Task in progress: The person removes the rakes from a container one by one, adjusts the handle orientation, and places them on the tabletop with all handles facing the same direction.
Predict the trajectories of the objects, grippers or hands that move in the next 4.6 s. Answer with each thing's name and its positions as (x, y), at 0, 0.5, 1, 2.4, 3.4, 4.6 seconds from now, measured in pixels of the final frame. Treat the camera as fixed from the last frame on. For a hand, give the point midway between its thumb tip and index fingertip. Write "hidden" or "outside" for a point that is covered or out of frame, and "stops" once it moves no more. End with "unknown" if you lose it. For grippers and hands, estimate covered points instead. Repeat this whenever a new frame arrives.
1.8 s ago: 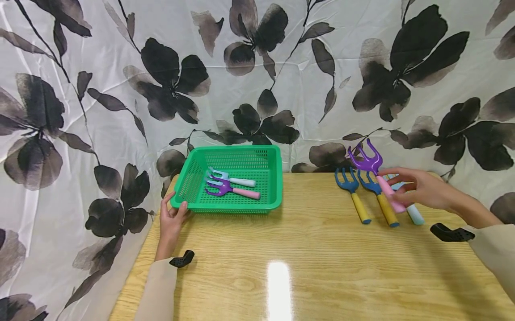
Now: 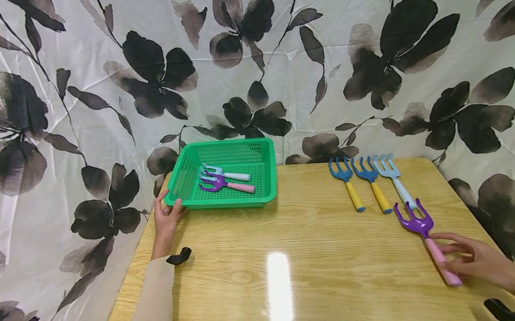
right hand: (438, 248) (436, 250) (441, 255) (381, 165) (304, 134) (234, 161)

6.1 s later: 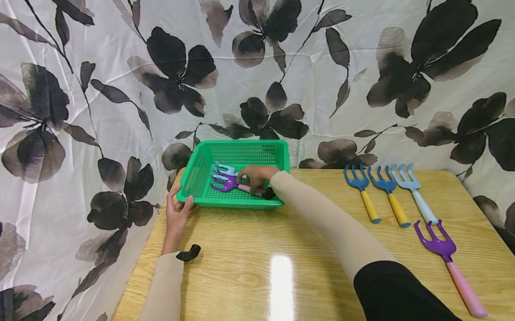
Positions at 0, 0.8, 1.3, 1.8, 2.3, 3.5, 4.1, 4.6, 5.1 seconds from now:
purple toy rake with pink handle: (238, 185) (239, 176) (251, 163) (281, 159) (317, 163) (415, 213) (425, 243) (424, 260) (425, 265)
right hand: (250, 189) (250, 180) (264, 168) (294, 166) (331, 171) (427, 225) (438, 256) (437, 272) (436, 278)

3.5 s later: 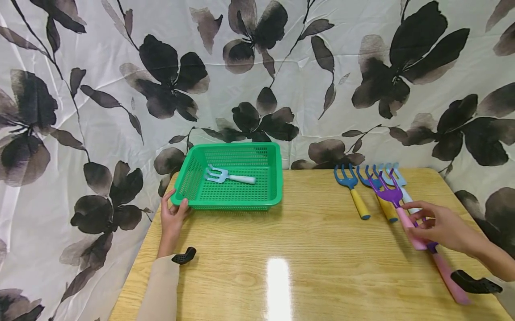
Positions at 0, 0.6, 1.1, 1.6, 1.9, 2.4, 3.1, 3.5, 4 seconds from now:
purple toy rake with pink handle: (399, 209) (409, 236) (408, 252) (409, 257) stops
right hand: (410, 220) (421, 249) (421, 264) (420, 269) (419, 269) (419, 268) (396, 203) (359, 168) (325, 150)

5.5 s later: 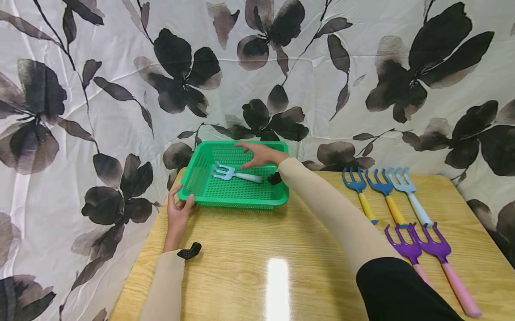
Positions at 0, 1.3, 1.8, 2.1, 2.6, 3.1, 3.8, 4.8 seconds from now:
light blue toy rake: (237, 175) (236, 176) (236, 176) (237, 176) (241, 167) (249, 158) (278, 159) (343, 181)
right hand: (243, 157) (246, 179) (246, 179) (246, 178) (251, 171) (260, 162) (290, 165) (354, 189)

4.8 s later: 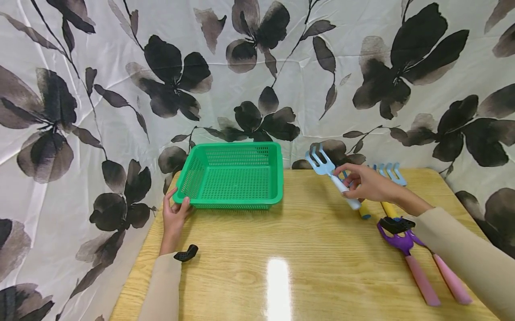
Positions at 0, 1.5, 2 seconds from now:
light blue toy rake: (333, 177) (377, 240) (377, 248)
right hand: (344, 185) (386, 250) (386, 259)

